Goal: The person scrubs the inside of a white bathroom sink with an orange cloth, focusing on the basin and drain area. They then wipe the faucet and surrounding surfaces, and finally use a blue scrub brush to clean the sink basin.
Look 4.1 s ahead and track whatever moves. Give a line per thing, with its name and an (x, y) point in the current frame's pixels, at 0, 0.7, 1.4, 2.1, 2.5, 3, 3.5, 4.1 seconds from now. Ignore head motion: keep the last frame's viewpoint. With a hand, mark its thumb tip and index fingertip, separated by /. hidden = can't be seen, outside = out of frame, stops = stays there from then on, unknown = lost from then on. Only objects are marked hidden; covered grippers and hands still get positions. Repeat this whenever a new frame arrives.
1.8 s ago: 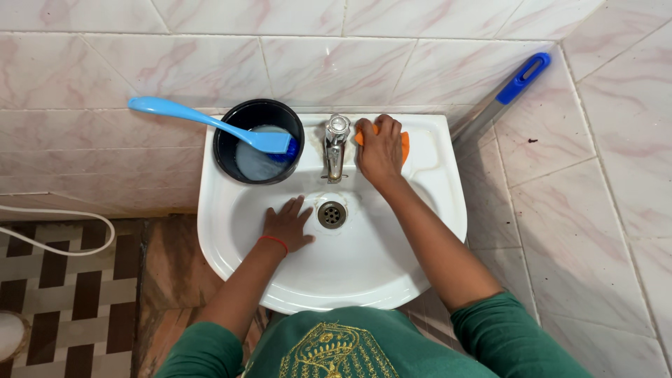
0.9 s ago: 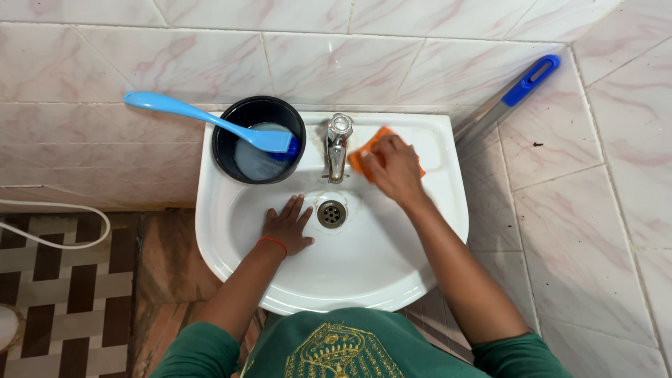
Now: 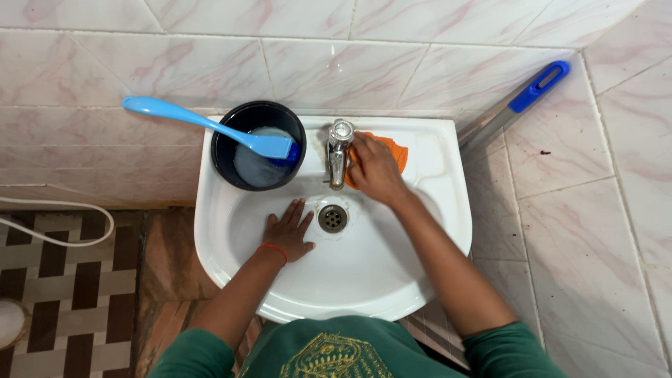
orange cloth: (381, 155) (382, 163) (413, 160) (386, 153) (383, 155) (371, 157) (418, 141) (379, 138)
left hand: (312, 246)/(311, 212) (313, 249)/(311, 215) (313, 249)/(312, 215) (314, 249)/(312, 214) (324, 199)/(327, 179) (324, 199)/(324, 158) stops
right hand: (355, 164)/(353, 138) (365, 165)/(365, 153) (410, 145)/(408, 145) (382, 152)/(389, 137) (378, 167)/(382, 148) (363, 151)/(356, 136) (412, 148)/(412, 128) (365, 152)/(361, 127)

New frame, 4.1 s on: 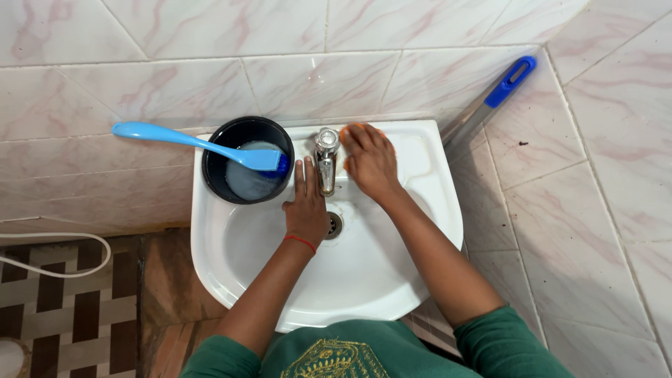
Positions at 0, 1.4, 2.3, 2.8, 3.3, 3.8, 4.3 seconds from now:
orange cloth: (365, 141) (387, 148) (360, 128) (415, 126) (435, 185) (435, 191) (415, 176)
left hand: (314, 205)/(313, 168) (309, 202)/(312, 164) (311, 201)/(312, 164) (312, 204)/(315, 162) (316, 243)/(309, 200) (312, 239)/(317, 199) (316, 237)/(320, 199)
right hand: (353, 156)/(347, 132) (384, 162)/(384, 143) (362, 148)/(358, 124) (416, 140)/(416, 120) (429, 204)/(434, 181) (426, 210)/(434, 186) (398, 194)/(404, 161)

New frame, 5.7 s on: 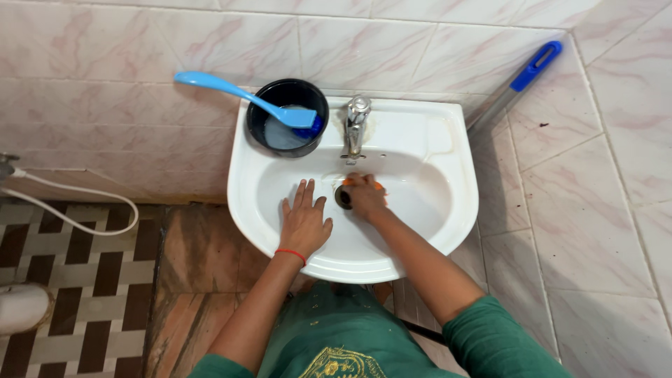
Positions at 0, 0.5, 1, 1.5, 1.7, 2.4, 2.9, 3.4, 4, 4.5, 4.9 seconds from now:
orange cloth: (365, 187) (385, 162) (300, 175) (309, 217) (312, 236) (311, 221) (359, 188) (351, 192) (357, 181) (351, 195) (316, 238)
left hand: (329, 221)/(323, 201) (330, 224)/(325, 198) (301, 194)/(271, 168) (299, 183)/(271, 161) (302, 183)/(280, 163) (301, 188)/(290, 177) (306, 197)/(295, 190) (307, 198)/(296, 192) (306, 201)/(298, 191) (308, 202)/(299, 191) (308, 195)/(296, 186)
right hand: (357, 210)/(345, 194) (369, 179)/(399, 147) (294, 188)/(313, 152) (285, 222)/(275, 198) (321, 245)/(294, 231) (306, 233)/(297, 214) (326, 216)/(340, 184) (358, 211)/(339, 205) (360, 200)/(345, 190) (356, 209)/(345, 197) (303, 236)/(301, 224)

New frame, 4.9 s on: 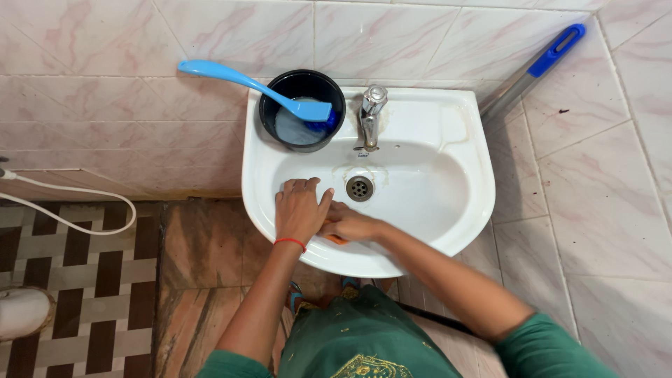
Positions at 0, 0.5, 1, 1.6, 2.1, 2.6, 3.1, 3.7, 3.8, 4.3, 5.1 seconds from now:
orange cloth: (336, 236) (387, 182) (359, 183) (357, 184) (371, 190) (338, 202) (423, 186) (400, 216) (423, 197) (393, 218) (416, 198)
right hand: (324, 235)/(319, 222) (378, 205)/(366, 189) (373, 194)/(363, 193) (367, 188)/(363, 186) (364, 176)/(364, 182) (332, 221)/(331, 200) (409, 214)/(405, 190) (399, 232)/(393, 216) (403, 224)/(405, 201) (390, 235)/(387, 217) (391, 220)/(393, 207)

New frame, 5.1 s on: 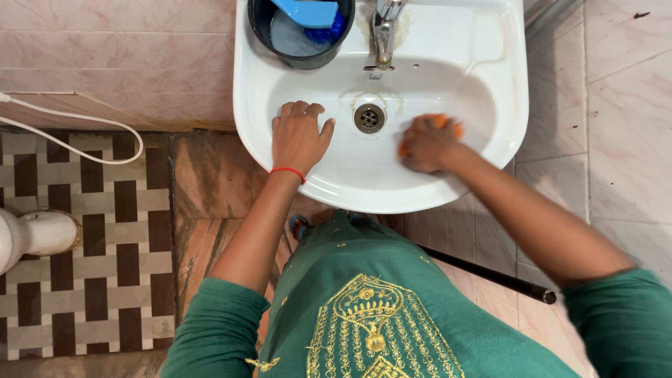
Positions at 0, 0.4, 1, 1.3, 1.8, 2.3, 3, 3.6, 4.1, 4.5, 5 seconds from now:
orange cloth: (433, 132) (384, 178) (336, 173) (416, 177) (376, 185) (305, 165) (294, 156) (308, 157) (420, 182) (351, 194) (415, 190)
left hand: (330, 123)/(321, 113) (330, 122)/(322, 112) (331, 115)/(322, 106) (333, 115)/(324, 108) (323, 121)/(318, 109) (317, 104)/(316, 100) (275, 80)/(295, 78) (318, 105)/(317, 103) (318, 115)/(315, 105) (317, 109)/(313, 106) (324, 117)/(318, 111)
right hand: (403, 157)/(406, 143) (369, 176)/(379, 174) (328, 173)/(320, 169) (408, 189)/(394, 179) (382, 200)/(362, 185) (306, 178)/(299, 157) (291, 168)/(285, 153) (297, 170)/(291, 153) (417, 198)/(403, 189) (354, 206)/(343, 190) (411, 207)/(397, 195)

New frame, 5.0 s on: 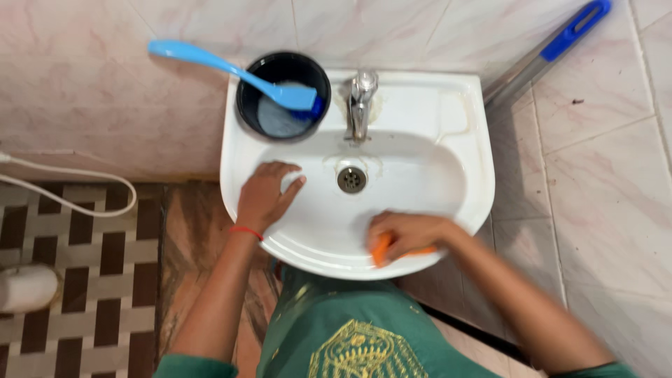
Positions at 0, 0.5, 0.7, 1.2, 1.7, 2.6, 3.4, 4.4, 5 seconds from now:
orange cloth: (388, 248) (385, 183) (387, 179) (371, 181) (391, 200) (393, 200) (390, 201) (324, 127) (305, 113)
black plastic bowl: (282, 96) (282, 96) (282, 96) (282, 96) (277, 101) (449, 122) (473, 102) stops
blue scrub brush: (238, 71) (238, 71) (238, 71) (238, 71) (230, 73) (414, 65) (423, 94) stops
left hand: (303, 179)/(298, 171) (297, 171)/(297, 174) (300, 172)/(298, 174) (298, 175)/(290, 164) (268, 131)/(262, 129) (404, 133)/(384, 112) (388, 159)/(378, 168) (328, 143)/(326, 125) (328, 135)/(320, 108)
right hand: (385, 265)/(372, 253) (388, 200)/(371, 193) (361, 199)/(369, 171) (367, 207)/(358, 184) (375, 220)/(371, 197) (376, 223)/(372, 203) (373, 225)/(366, 202) (320, 186)/(318, 147) (342, 239)/(337, 217)

